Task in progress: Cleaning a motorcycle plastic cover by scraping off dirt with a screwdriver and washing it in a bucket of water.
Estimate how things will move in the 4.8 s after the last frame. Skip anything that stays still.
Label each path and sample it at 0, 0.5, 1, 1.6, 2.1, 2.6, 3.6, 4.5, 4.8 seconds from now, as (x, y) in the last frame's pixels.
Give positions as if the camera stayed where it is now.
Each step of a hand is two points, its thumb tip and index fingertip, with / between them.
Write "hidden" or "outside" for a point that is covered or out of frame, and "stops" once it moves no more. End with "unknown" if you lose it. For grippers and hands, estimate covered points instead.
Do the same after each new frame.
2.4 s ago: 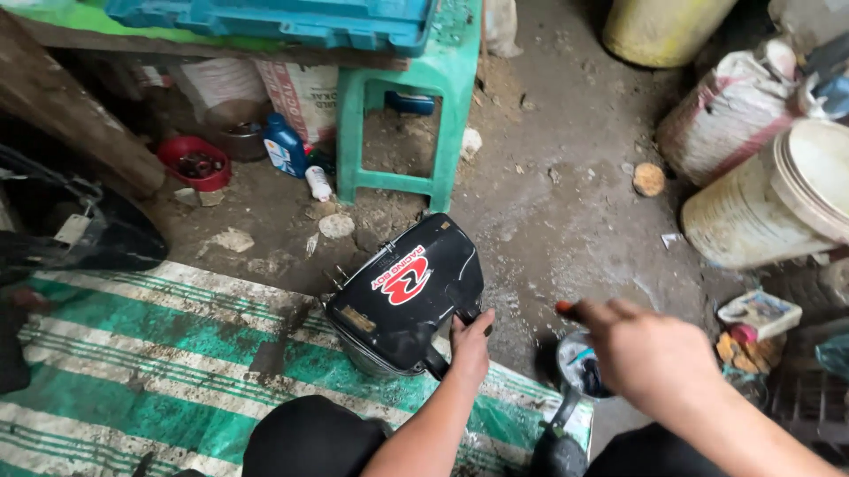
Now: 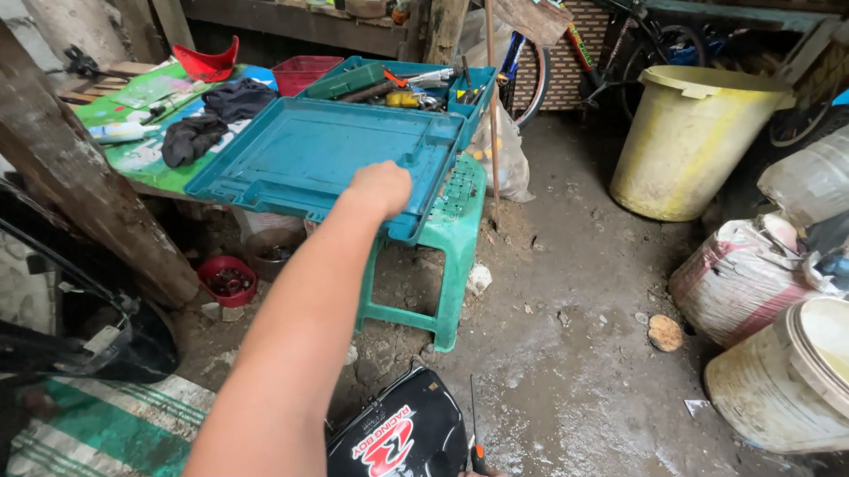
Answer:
black plastic motorcycle cover with red sticker: hidden hidden (396, 449) (397, 439) (391, 438) (388, 445) (400, 435) (410, 435) (409, 435)
orange and black screwdriver: hidden hidden (478, 450) (482, 449) (483, 452) (478, 458) (525, 450) outside outside
left hand: (395, 194)/(398, 199) (371, 214)/(355, 209) (376, 200)/(371, 192) outside outside outside outside outside outside

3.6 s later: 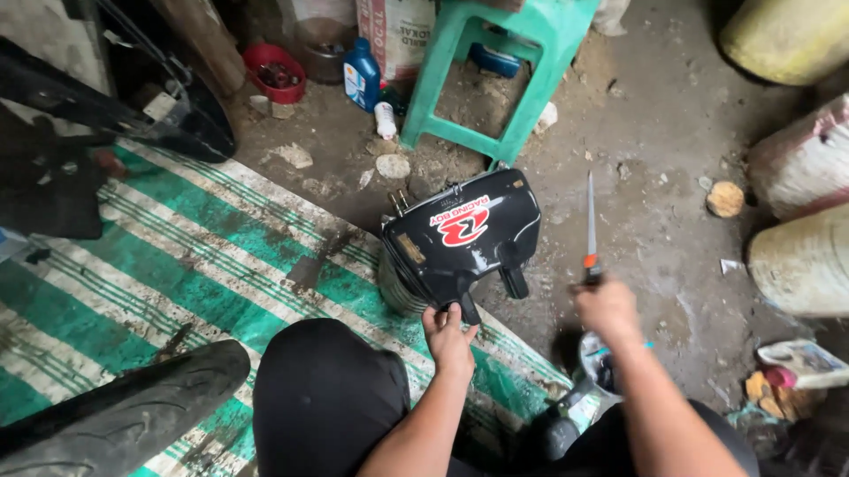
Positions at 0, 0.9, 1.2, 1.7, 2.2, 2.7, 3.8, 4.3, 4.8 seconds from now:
orange and black screwdriver: (590, 258) (522, 366) (518, 365) (510, 358) (494, 348) (498, 348) (493, 345) (501, 349) (500, 350)
left hand: (454, 305)/(441, 303) (458, 314)/(444, 308) (457, 316)/(442, 308) (455, 315)/(441, 308) (454, 316)/(441, 308) (453, 318)/(441, 308) (464, 316)/(444, 307) (477, 312)/(441, 304) (478, 313)/(442, 305)
right hand: (579, 293)/(588, 294) (541, 407)/(537, 363) (538, 401)/(533, 364) (554, 405)/(517, 355) (500, 384)/(517, 336) (538, 408)/(524, 338) (522, 391)/(504, 365) (512, 390)/(530, 351) (518, 400)/(529, 348)

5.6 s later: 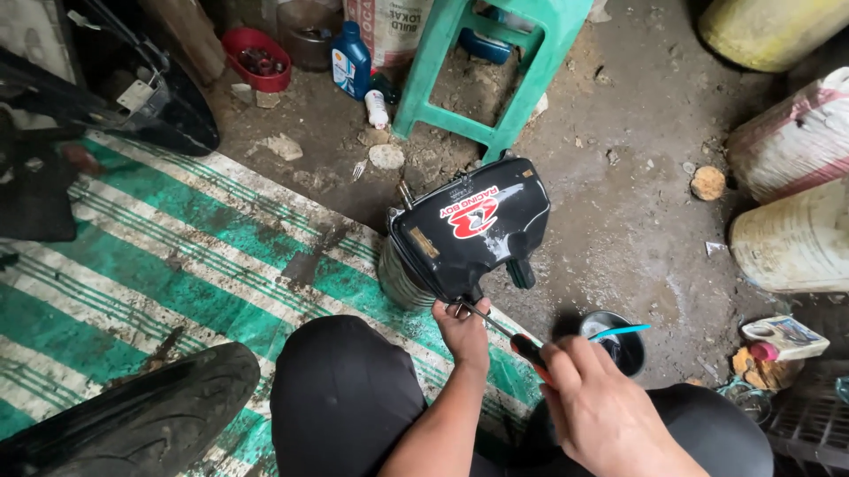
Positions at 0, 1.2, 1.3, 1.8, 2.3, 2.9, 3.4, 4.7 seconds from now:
orange and black screwdriver: (519, 342) (525, 338) (524, 334) (524, 331) (527, 328) (534, 334) stops
right hand: (542, 388)/(543, 354) (579, 390)/(546, 356) (572, 381)/(550, 342) (550, 370)/(558, 327) (553, 337)/(575, 345) (549, 348)/(561, 362) (553, 376)/(557, 345) (556, 339)/(551, 350)

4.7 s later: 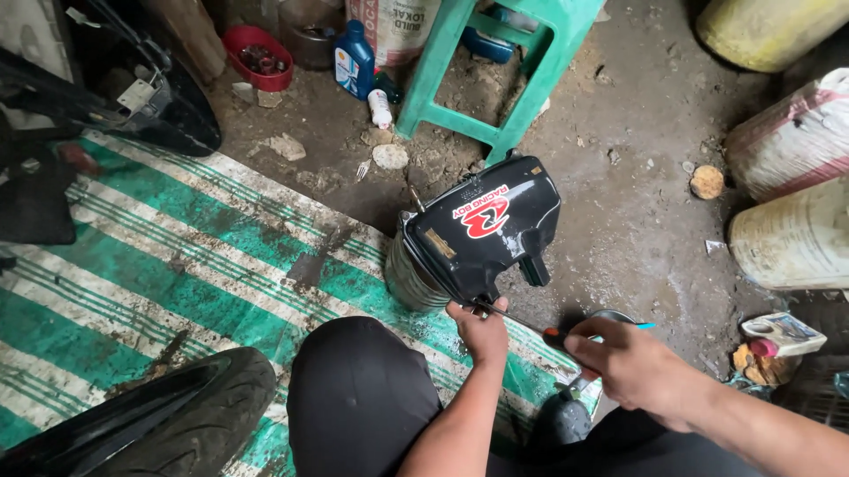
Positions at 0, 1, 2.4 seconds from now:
orange and black screwdriver: (550, 334) (544, 338) (677, 228)
left hand: (502, 298)/(470, 298) (503, 299)/(471, 302) (495, 275)/(491, 290)
right hand: (570, 339)/(565, 350) (577, 376)/(549, 339) (707, 263)/(695, 249)

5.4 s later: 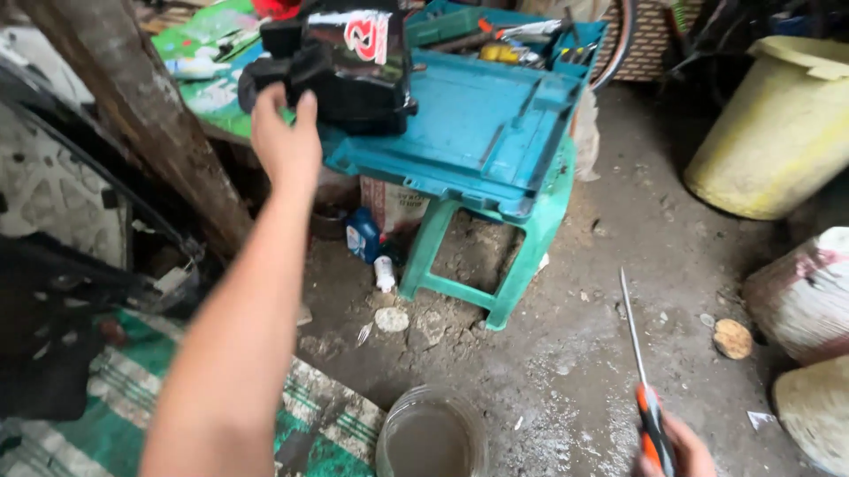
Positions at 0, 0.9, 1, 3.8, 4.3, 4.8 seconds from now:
orange and black screwdriver: (645, 392) (520, 135) (520, 135) hidden hidden hidden
left hand: (310, 98)/(288, 89) (488, 414)/(485, 417) (507, 471)/(522, 408) outside outside outside
right hand: (631, 429)/(640, 373) outside outside/(590, 447) outside outside outside

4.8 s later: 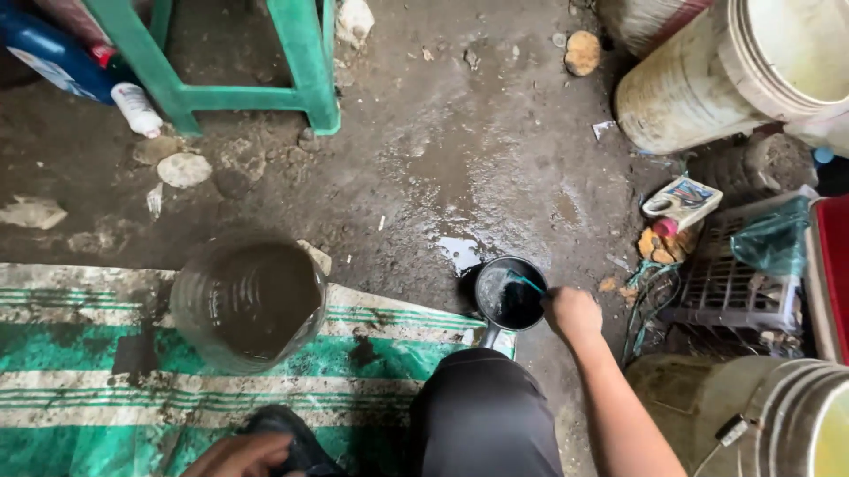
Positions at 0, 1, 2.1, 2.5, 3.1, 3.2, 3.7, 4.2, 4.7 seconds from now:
turquoise toothbrush: (532, 285) (499, 296) (531, 291) (531, 291) (531, 291) (531, 291) (531, 291) (531, 291) hidden
small flat black plastic plate: hidden hidden hidden hidden hidden hidden (261, 269) (302, 254) (348, 240)
left hand: (304, 471)/(295, 430) outside/(242, 449) outside/(75, 441) outside/(71, 456) outside/(46, 454) outside/(38, 460) outside/(82, 446) outside/(101, 439) outside/(116, 449)
right hand: (545, 303)/(547, 303) (522, 318)/(526, 315) (259, 324)/(280, 285) (283, 309)/(276, 305) (278, 289)/(286, 289) (279, 288)/(283, 284) (282, 242)/(286, 248) (333, 235)/(337, 231) (369, 221)/(371, 219)

